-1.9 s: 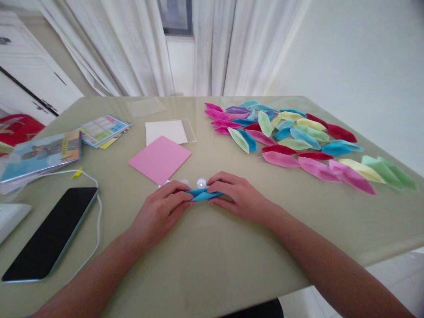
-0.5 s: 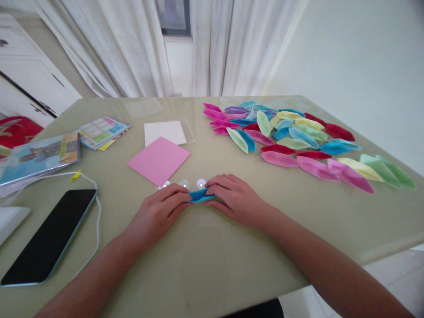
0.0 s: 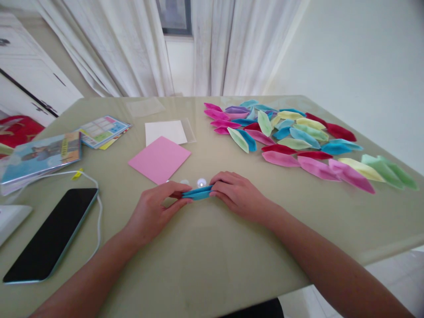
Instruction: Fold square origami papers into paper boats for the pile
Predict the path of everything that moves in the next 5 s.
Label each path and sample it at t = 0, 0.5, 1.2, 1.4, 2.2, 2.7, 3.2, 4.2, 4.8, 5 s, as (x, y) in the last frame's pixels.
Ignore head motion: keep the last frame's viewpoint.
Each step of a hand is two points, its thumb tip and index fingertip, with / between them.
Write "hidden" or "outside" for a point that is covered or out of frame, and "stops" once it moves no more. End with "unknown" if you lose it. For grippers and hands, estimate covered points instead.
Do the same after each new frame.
left hand: (191, 198)/(191, 191) (184, 191)/(191, 191) (182, 189)/(186, 188) (184, 192)/(184, 188) (187, 196)/(191, 194) (189, 200)/(196, 195) (191, 201)/(195, 197) (191, 201)/(198, 198) stops
right hand: (210, 194)/(210, 194) (209, 194)/(211, 193) (216, 188)/(216, 183) (216, 185)/(215, 183) (218, 191)/(213, 190) (216, 194)/(213, 193) (215, 197)/(211, 195) (210, 203)/(205, 199) (210, 201)/(205, 204) (208, 204)/(203, 203)

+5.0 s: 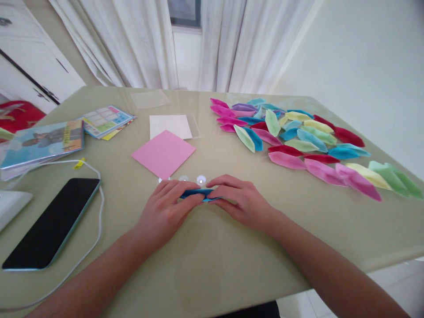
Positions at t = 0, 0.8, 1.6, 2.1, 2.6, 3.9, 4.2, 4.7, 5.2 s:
blue origami paper boat: (204, 193) (209, 193) (209, 190) (212, 189) (216, 199) (219, 189) (218, 186) (213, 186) (212, 190)
left hand: (196, 199)/(203, 198) (196, 198)/(200, 200) (196, 195)/(197, 194) (196, 197)/(197, 193) (196, 199)/(192, 205) (195, 188)/(192, 195) (194, 189)/(195, 187) (188, 194)/(198, 193) (191, 196)/(202, 194)
right hand: (212, 202)/(207, 200) (214, 195)/(214, 197) (215, 196)/(213, 195) (217, 193)/(220, 192) (230, 185)/(233, 195) (236, 179)/(234, 181) (237, 181)/(235, 179) (232, 187)/(225, 188) (229, 184)/(220, 186)

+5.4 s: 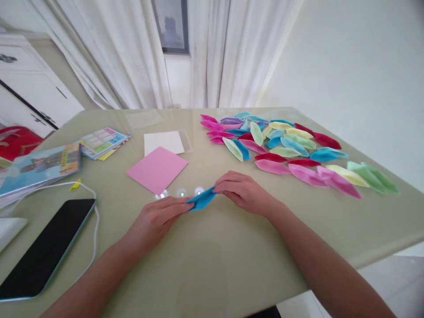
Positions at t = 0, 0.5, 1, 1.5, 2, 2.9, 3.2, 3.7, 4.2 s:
blue origami paper boat: (202, 200) (278, 133) (273, 137) stops
pink origami paper sheet: (158, 169) (160, 168) (168, 175) (187, 180) (202, 202) (200, 201) (200, 248) (202, 253) (201, 254)
left hand: (184, 211)/(196, 209) (172, 192)/(170, 179) (172, 194)/(174, 193) (182, 205)/(188, 200) (186, 203)/(187, 195) (190, 208)/(188, 207) (201, 223)/(208, 218) (197, 217)/(202, 215) (197, 216)/(205, 211)
right hand: (220, 191)/(212, 194) (273, 146)/(278, 139) (213, 192)/(209, 173) (210, 203)/(202, 181) (215, 200)/(224, 202) (214, 185)/(216, 185) (204, 212)/(213, 212) (203, 221)/(208, 219) (202, 222)/(210, 219)

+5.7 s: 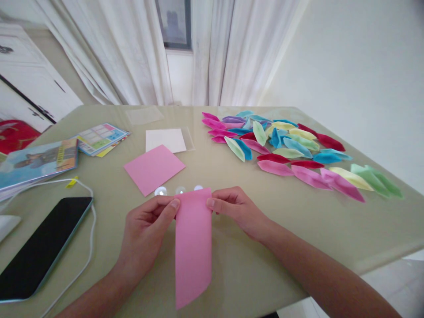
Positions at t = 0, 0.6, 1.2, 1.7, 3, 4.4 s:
pink origami paper sheet: (193, 245) (201, 275) (189, 224) (204, 194) (204, 200) (205, 201)
left hand: (181, 200)/(182, 206) (203, 221)/(199, 228) (173, 190)/(170, 193) (192, 202)/(192, 204) (191, 223)/(201, 218) (195, 225)/(200, 221)
right hand: (205, 201)/(206, 215) (195, 233)/(216, 242) (208, 202)/(203, 191) (211, 191)/(212, 189) (226, 211)/(209, 199) (225, 218)/(221, 218)

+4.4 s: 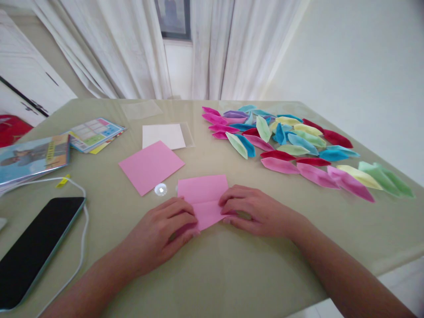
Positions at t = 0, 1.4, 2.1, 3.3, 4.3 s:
left hand: (195, 227)/(200, 222) (179, 243)/(203, 219) (177, 243)/(201, 219) (186, 235)/(202, 218) (205, 247)/(207, 218)
right hand: (227, 220)/(222, 220) (225, 203)/(229, 206) (224, 202)/(227, 206) (227, 201)/(228, 204) (231, 199)/(228, 197)

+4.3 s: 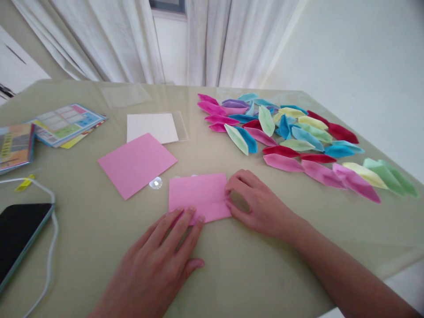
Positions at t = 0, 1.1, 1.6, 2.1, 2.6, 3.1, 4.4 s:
pink origami paper sheet: (199, 198) (199, 200) (201, 208) (213, 225) (199, 215) (205, 218) (200, 218)
left hand: (200, 256)/(203, 222) (171, 242)/(175, 230) (203, 254)/(213, 244) (190, 249)/(208, 231) (199, 250)/(201, 227) (187, 229)/(199, 217) (180, 271)/(199, 240)
right hand: (230, 202)/(226, 199) (222, 232)/(233, 231) (215, 222)/(217, 191) (223, 213)/(209, 208) (221, 232)/(211, 224) (218, 221)/(219, 222) (221, 226)/(221, 223)

